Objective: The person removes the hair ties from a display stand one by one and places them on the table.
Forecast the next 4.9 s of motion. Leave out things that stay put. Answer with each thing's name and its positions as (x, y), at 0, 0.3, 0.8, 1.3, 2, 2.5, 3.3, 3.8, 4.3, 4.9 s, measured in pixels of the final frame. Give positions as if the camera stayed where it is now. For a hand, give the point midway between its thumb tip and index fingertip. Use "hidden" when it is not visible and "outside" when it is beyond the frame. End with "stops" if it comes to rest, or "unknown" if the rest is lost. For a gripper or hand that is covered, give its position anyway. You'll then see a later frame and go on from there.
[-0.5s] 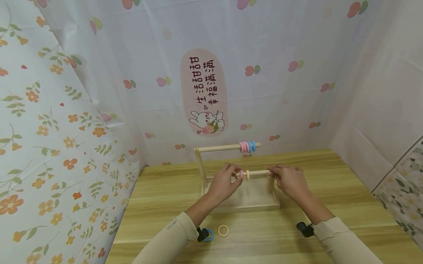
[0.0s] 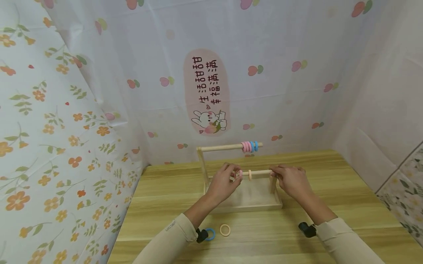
pink hair tie: (240, 175) (237, 175) (232, 178) (229, 189) (233, 201) (235, 205) (241, 215) (243, 224) (243, 230) (241, 232)
left hand: (245, 174) (242, 174) (237, 178) (236, 188) (239, 202) (241, 206) (247, 215) (252, 227) (250, 232) (247, 235)

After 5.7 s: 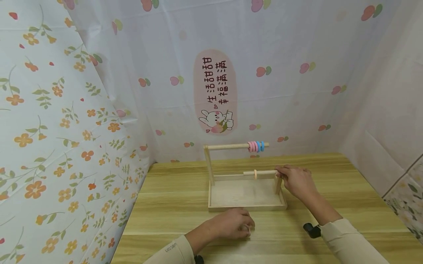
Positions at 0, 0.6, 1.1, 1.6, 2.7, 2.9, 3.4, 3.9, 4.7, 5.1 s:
left hand: (254, 230) (253, 210) (247, 196) (241, 188) (242, 175) (242, 174) (246, 173) (251, 173) (258, 174) (260, 174)

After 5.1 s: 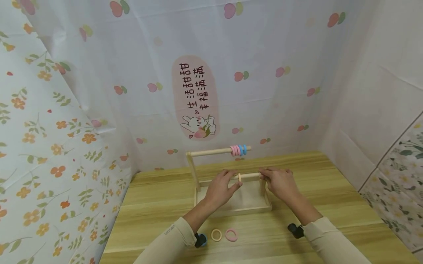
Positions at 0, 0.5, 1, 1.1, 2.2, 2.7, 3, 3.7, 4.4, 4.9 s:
peach hair tie: (240, 177) (239, 178) (239, 178) (239, 178) (228, 177) (224, 177) (223, 178) (220, 188) (226, 194) (230, 196)
left hand: (244, 177) (242, 178) (243, 177) (243, 178) (232, 177) (228, 177) (227, 178) (227, 187) (233, 194) (237, 197)

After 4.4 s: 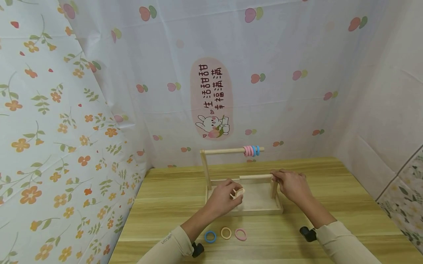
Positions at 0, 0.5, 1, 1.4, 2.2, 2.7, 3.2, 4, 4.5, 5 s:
peach hair tie: (238, 193) (242, 196) (247, 201) (251, 209) (253, 223) (254, 230) (254, 233) stops
left hand: (245, 194) (248, 196) (253, 203) (256, 210) (259, 223) (260, 229) (261, 232) (261, 234) (262, 234) (260, 230)

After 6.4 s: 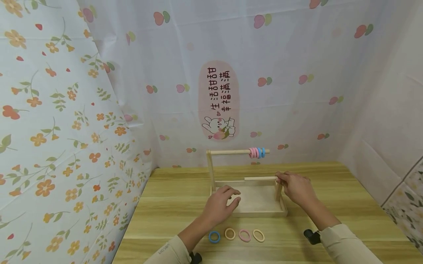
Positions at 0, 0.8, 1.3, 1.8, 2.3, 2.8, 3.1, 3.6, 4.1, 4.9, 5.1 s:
left hand: (242, 198) (227, 181) (218, 174) (211, 169) (208, 158) (210, 152) (211, 150) (213, 150) stops
right hand: (280, 179) (280, 179) (279, 179) (279, 180) (279, 180) (279, 180) (279, 180) (279, 179) (279, 179) (279, 160) (275, 157)

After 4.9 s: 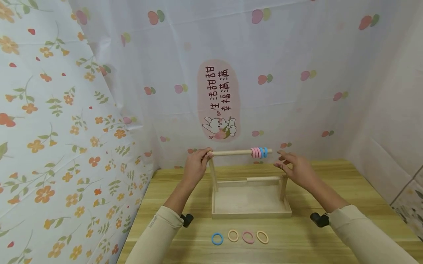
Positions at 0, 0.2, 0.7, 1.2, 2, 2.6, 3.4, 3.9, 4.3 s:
blue hair tie: (266, 153) (266, 153) (266, 152) (268, 150) (276, 152) (279, 162) (274, 180) (270, 193) (269, 206)
right hand: (281, 159) (278, 156) (268, 153) (269, 151) (278, 154) (280, 163) (273, 181) (268, 194) (266, 208)

